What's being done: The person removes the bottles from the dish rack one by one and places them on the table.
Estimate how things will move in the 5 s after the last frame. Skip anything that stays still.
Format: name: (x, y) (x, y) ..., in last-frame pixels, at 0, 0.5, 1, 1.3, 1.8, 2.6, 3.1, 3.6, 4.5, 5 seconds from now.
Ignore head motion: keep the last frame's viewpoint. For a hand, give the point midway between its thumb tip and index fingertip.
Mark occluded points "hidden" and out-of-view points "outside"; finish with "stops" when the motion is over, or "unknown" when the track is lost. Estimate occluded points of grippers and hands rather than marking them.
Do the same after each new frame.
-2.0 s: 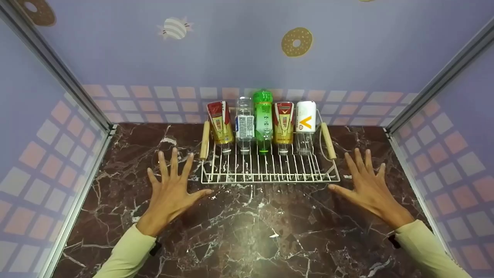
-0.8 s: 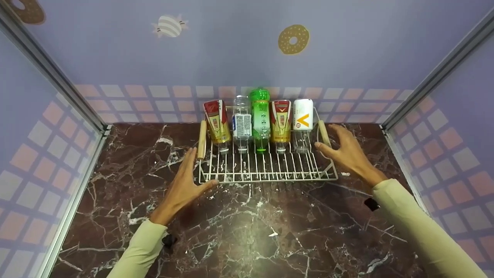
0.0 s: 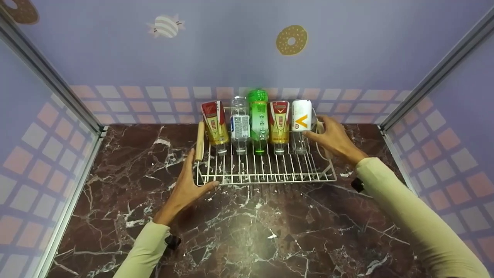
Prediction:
clear bottle with white label and orange V: (301, 125) (301, 125) (301, 124) (301, 124) (301, 124) (306, 125) (312, 129) (312, 138) (311, 157) (307, 166)
right hand: (307, 122) (302, 119) (300, 119) (297, 120) (296, 122) (305, 119) (312, 123) (312, 131) (309, 149) (304, 159)

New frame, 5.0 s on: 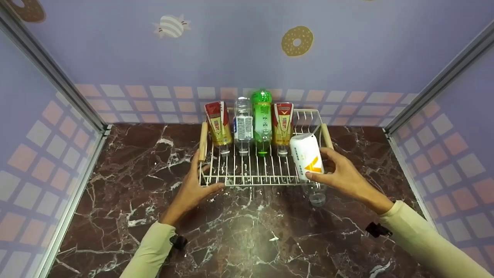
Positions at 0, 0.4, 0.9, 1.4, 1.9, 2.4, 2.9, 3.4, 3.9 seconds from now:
clear bottle with white label and orange V: (310, 168) (307, 173) (302, 178) (298, 181) (297, 182) (291, 184) (286, 186) (284, 188) (281, 190)
right hand: (307, 161) (305, 165) (300, 171) (296, 175) (295, 178) (288, 180) (281, 183) (279, 184) (277, 185)

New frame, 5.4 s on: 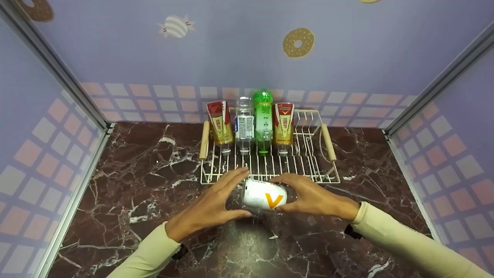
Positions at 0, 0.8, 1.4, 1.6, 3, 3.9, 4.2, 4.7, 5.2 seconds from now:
clear bottle with white label and orange V: (275, 198) (274, 201) (272, 203) (271, 204) (253, 202) (228, 188) (217, 183) (204, 173) (188, 165)
left hand: (247, 189) (263, 201) (266, 203) (266, 203) (256, 197) (226, 186) (216, 181) (201, 173) (185, 164)
right hand: (272, 192) (272, 197) (271, 201) (269, 201) (276, 189) (284, 179) (287, 177) (290, 174) (290, 171)

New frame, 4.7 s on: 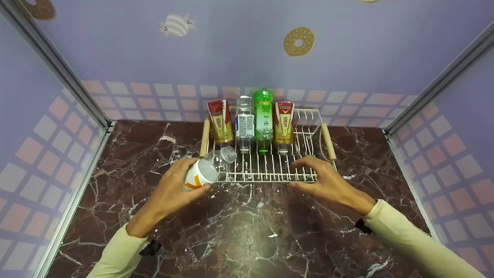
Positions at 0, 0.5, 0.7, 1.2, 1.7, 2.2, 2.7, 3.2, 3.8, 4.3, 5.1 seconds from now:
clear bottle with white label and orange V: (204, 171) (189, 163) (185, 160) (181, 158) (181, 156) (183, 155) (183, 150) (185, 145) (185, 141) stops
left hand: (201, 171) (186, 163) (180, 161) (177, 157) (178, 156) (181, 155) (181, 148) (183, 144) (183, 138) stops
right hand: (290, 172) (290, 170) (290, 169) (291, 169) (293, 167) (293, 165) (294, 161) (296, 159) (299, 159) stops

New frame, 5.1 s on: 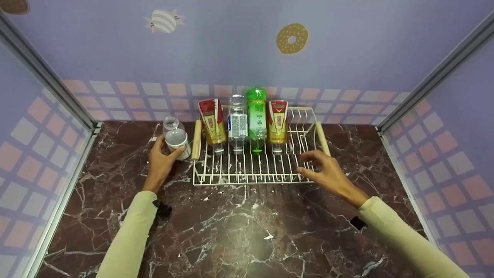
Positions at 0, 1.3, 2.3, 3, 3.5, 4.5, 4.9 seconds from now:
left hand: (175, 137) (170, 164) (193, 167) (201, 161) stops
right hand: (297, 161) (297, 159) (296, 156) (295, 155) (298, 154) (295, 149) (293, 142)

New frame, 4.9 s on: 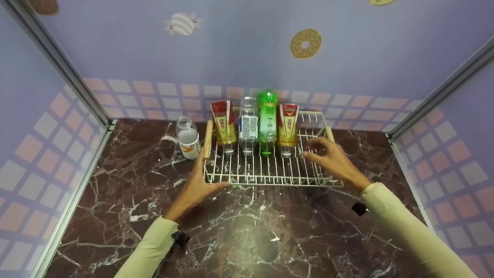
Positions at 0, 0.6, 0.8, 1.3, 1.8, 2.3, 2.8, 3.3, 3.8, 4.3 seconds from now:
bottle with red and yellow label: (288, 129) (288, 129) (288, 129) (288, 129) (287, 129) (287, 129) (288, 128) (296, 125) (301, 130) (303, 139)
right hand: (303, 145) (297, 136) (294, 133) (291, 128) (286, 127) (282, 129) (283, 131) (291, 127) (298, 134) (301, 142)

